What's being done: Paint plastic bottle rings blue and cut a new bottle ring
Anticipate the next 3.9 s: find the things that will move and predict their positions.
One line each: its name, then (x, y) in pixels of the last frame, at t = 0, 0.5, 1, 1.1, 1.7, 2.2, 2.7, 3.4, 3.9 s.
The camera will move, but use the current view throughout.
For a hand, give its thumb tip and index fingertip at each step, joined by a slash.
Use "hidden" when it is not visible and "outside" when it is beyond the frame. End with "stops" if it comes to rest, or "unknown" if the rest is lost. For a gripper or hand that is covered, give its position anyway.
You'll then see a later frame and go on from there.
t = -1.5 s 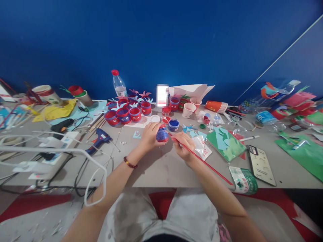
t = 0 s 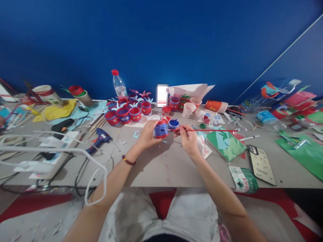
long red paintbrush: (199, 130) (203, 130) (201, 128) (205, 129) (200, 129) (199, 131) (209, 130) (203, 130) (208, 138)
right hand: (180, 127)/(178, 130) (186, 125)/(183, 129) (185, 125)/(182, 130) (188, 125)/(184, 130) (183, 127)/(180, 132) (180, 128)/(177, 130) (190, 124)/(186, 128) (186, 125)/(182, 129) (193, 124)/(187, 122)

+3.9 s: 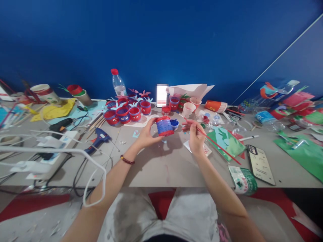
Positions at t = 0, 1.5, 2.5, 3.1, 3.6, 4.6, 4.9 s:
red and blue painted bottle ring: (165, 126) (167, 131) (159, 129) (161, 134) stops
long red paintbrush: (208, 138) (180, 139) (200, 130) (198, 132) (201, 130) (202, 130) (204, 130)
left hand: (164, 137)/(159, 118) (167, 143)/(166, 120) (164, 135)/(160, 121) (164, 138)/(165, 125) stops
right hand: (193, 123)/(187, 122) (169, 139)/(170, 124) (185, 125)/(181, 127) (176, 130)/(174, 132) (181, 126)/(178, 129) (182, 126)/(179, 129) (185, 125)/(182, 127)

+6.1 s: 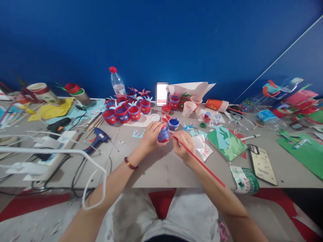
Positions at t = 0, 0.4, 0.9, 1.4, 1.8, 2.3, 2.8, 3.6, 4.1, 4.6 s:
long red paintbrush: (193, 155) (193, 164) (199, 152) (193, 155) (195, 159) (196, 152) (190, 156) (193, 151) (186, 157) (186, 157)
right hand: (174, 137)/(171, 137) (167, 145)/(164, 145) (173, 138)/(169, 139) (173, 137)/(170, 137) (170, 141)/(166, 140) (172, 137)/(168, 137) (171, 139)/(168, 138) (170, 138)/(166, 139) (169, 141)/(165, 140) (165, 143)/(160, 143)

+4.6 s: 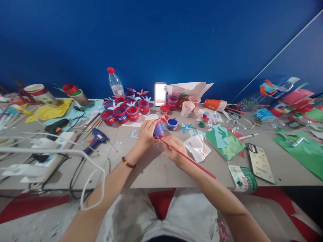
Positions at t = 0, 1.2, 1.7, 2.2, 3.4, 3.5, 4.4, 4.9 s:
long red paintbrush: (185, 157) (187, 157) (189, 151) (188, 155) (189, 153) (186, 156) (188, 155) (187, 153)
right hand: (163, 143)/(159, 142) (164, 144)/(160, 144) (169, 138)/(165, 138) (165, 143)/(161, 142) stops

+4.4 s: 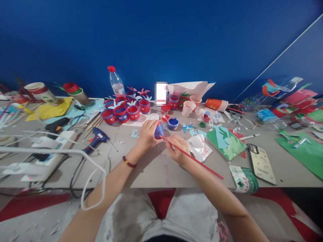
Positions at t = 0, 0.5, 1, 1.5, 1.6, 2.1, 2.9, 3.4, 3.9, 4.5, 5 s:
long red paintbrush: (189, 155) (188, 153) (186, 152) (193, 148) (196, 145) (197, 149) (201, 142) (196, 150) (198, 150) (208, 145) (186, 141)
right hand: (167, 141)/(163, 141) (166, 141)/(162, 141) (170, 138)/(167, 138) (169, 139)/(165, 139) (172, 137)/(168, 138) (175, 135)/(170, 135) (176, 133)/(171, 135) (175, 135)/(170, 135) (171, 138)/(166, 138) (188, 126)/(183, 125) (167, 141)/(173, 123)

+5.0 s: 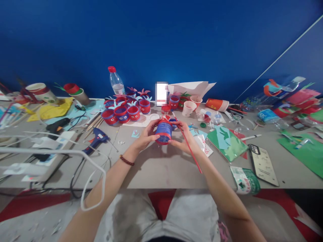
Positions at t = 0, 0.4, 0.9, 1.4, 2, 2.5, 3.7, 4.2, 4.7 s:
long red paintbrush: (187, 142) (184, 141) (190, 140) (204, 130) (201, 132) (207, 134) (209, 147) (204, 145) (206, 140)
left hand: (160, 136)/(162, 120) (166, 143)/(164, 121) (166, 139)/(161, 120) (166, 135)/(159, 119) (166, 136)/(162, 120) (165, 136)/(162, 120) (167, 139)/(165, 123) stops
right hand: (167, 141)/(173, 124) (172, 141)/(173, 124) (174, 135)/(175, 122) (186, 124)/(181, 125) (178, 128)/(177, 129) (182, 126)/(181, 127) (182, 132)/(178, 133) (176, 137)/(173, 137) (181, 131)/(178, 132)

